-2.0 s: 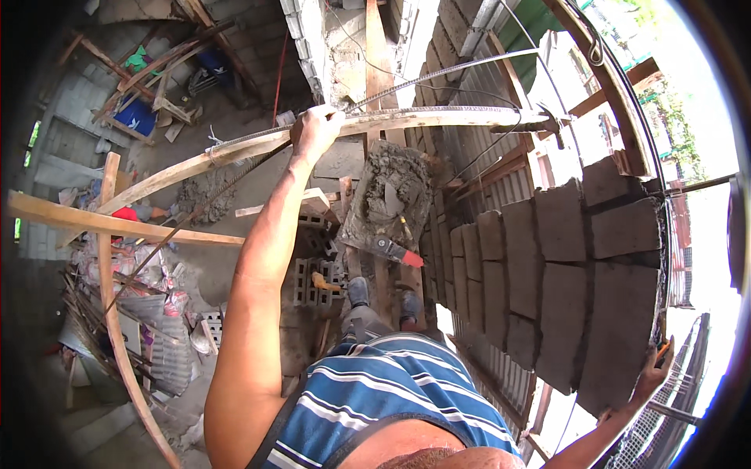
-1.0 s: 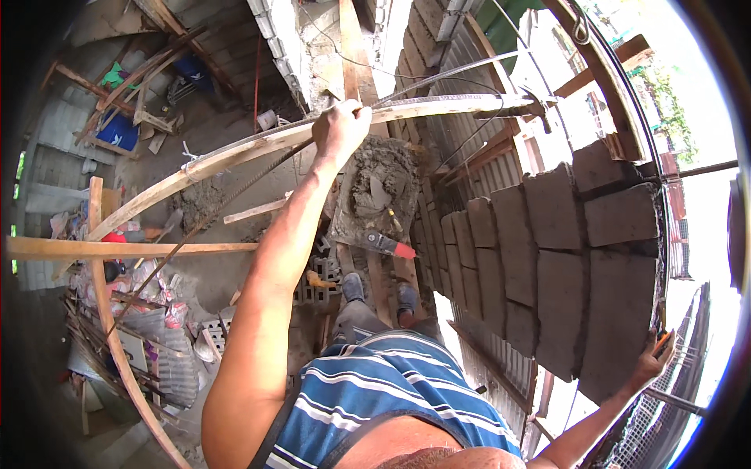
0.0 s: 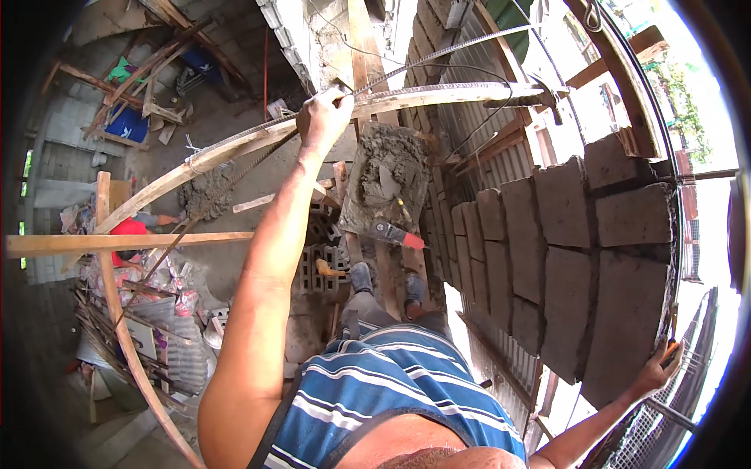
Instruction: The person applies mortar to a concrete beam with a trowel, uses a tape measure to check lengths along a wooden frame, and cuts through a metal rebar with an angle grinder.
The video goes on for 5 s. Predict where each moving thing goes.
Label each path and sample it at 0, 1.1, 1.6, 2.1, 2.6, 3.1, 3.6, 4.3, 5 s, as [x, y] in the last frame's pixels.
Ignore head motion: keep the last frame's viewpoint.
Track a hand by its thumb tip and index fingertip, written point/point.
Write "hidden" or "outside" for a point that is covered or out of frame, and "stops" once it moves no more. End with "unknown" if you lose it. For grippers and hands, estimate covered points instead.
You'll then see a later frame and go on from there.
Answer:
claw hammer: [530, 100] [530, 100] [530, 100] [521, 103] [521, 108] [375, 107] [372, 110] [371, 111] [371, 116]
left hand: [348, 91]/[345, 92] [351, 96]/[345, 93] [352, 95]/[345, 96] [349, 97]/[345, 96] [345, 98]/[342, 98] [352, 98]/[346, 97] [351, 98]/[347, 99] [350, 99]/[346, 101] [341, 114]/[334, 102]
right hand: [667, 338]/[683, 339] [666, 364]/[676, 358] [536, 134]/[548, 134] [539, 97]/[538, 97] [516, 107]/[514, 99] [375, 110]/[381, 102] [373, 113]/[380, 101] [370, 119]/[387, 100] [393, 161]/[409, 145]

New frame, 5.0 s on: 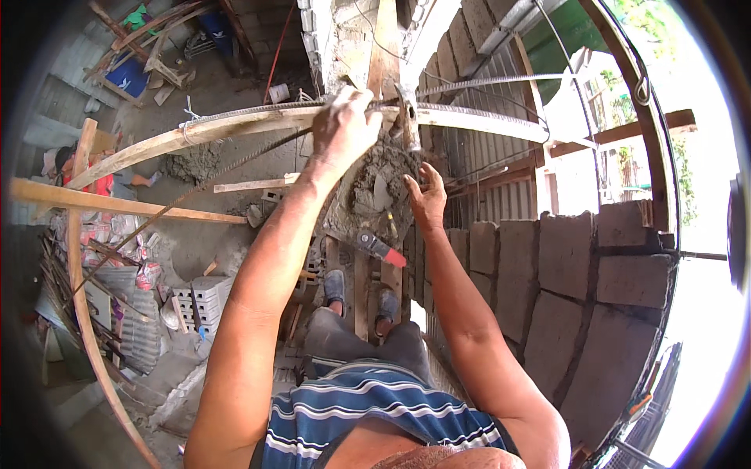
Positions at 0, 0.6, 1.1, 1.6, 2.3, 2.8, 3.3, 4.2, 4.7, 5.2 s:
long steel rebar: [352, 113] hidden hidden hidden [292, 249] stops
red and grey angle grinder: [380, 249] [380, 249] [374, 248] [376, 283] [366, 288] [380, 266] [350, 253] [353, 223] [365, 213] [367, 199]
left hand: [372, 112]/[366, 95] [362, 262]/[358, 266] [381, 238]/[377, 243] [376, 278]/[385, 275] [395, 321]/[397, 276] [404, 328]/[405, 278] [378, 296]/[374, 252] [374, 261]/[373, 220] [390, 255]/[389, 219] [406, 209]/[398, 205]
right hand: [406, 173]/[425, 160] [392, 349]/[406, 335] [390, 367]/[401, 356] [405, 307]/[412, 295] [406, 330]/[406, 290] [415, 269]/[386, 245] [394, 229]/[353, 217] [389, 204]/[356, 196] [406, 211]/[372, 193] [411, 247]/[400, 190]

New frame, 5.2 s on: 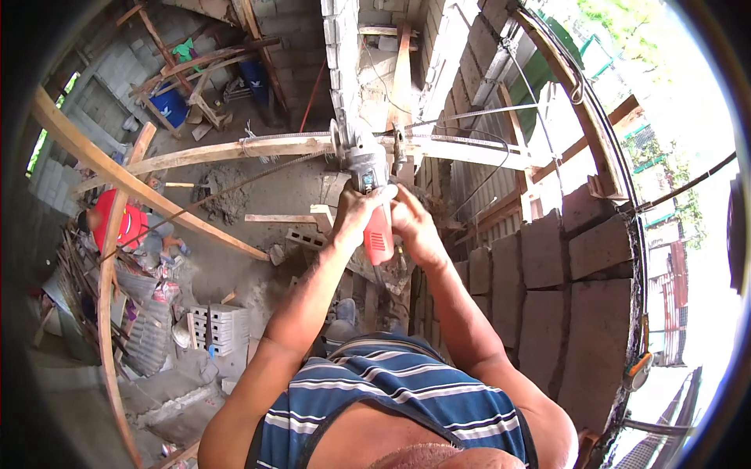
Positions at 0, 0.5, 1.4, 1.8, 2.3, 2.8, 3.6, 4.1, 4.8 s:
red and grey angle grinder: [371, 188] [424, 185] [391, 211] [359, 162] [380, 155] [382, 154] [382, 157] [375, 163] [463, 215]
left hand: [393, 187]/[390, 189] [437, 192]/[415, 189] [381, 205]/[404, 194] [371, 159]/[370, 156] [382, 147]/[385, 150] [383, 146]/[388, 152] [383, 146]/[388, 152] [385, 174]/[381, 158] [603, 383]/[634, 358]
right hand: [394, 208]/[392, 183] [420, 208]/[428, 193] [400, 218]/[382, 223] [366, 208]/[388, 173] [374, 180]/[392, 171] [377, 178]/[395, 171] [380, 180]/[397, 172] [380, 207]/[397, 187] [445, 260]/[460, 249]

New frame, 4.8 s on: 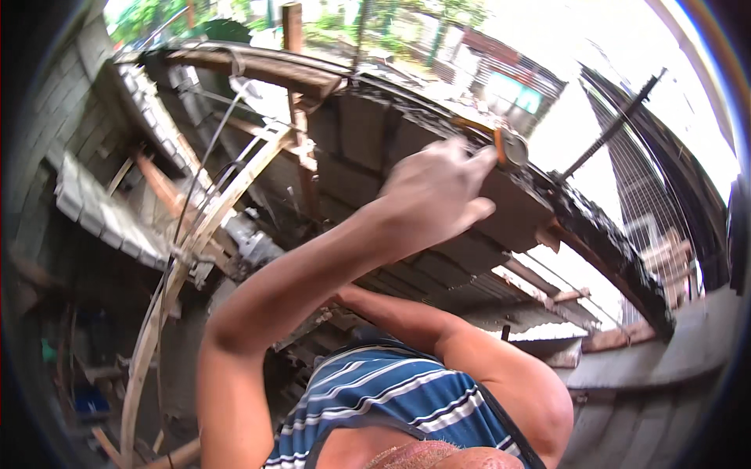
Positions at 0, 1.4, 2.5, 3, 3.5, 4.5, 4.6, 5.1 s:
orange and green tape measure: [507, 145] [328, 407] [292, 362] [295, 356] [347, 446] [162, 336] [158, 307] [162, 257]
red and grey angle grinder: [258, 246] [270, 256] [242, 294] [241, 278] [227, 220] [281, 269] [286, 272] [291, 271]
left hand: [481, 205]/[481, 154] [312, 402]/[304, 384] [294, 356]/[282, 337] [287, 353]/[285, 341] [339, 435]/[335, 427] [160, 319]/[165, 320] [151, 300]/[154, 301] [169, 233]/[167, 241]
right hand: [285, 286]/[289, 262] [283, 284]/[282, 270] [277, 320]/[258, 315] [271, 303]/[257, 298] [236, 240]/[230, 238] [304, 310]/[295, 283] [305, 317]/[296, 287] [316, 311]/[313, 282]

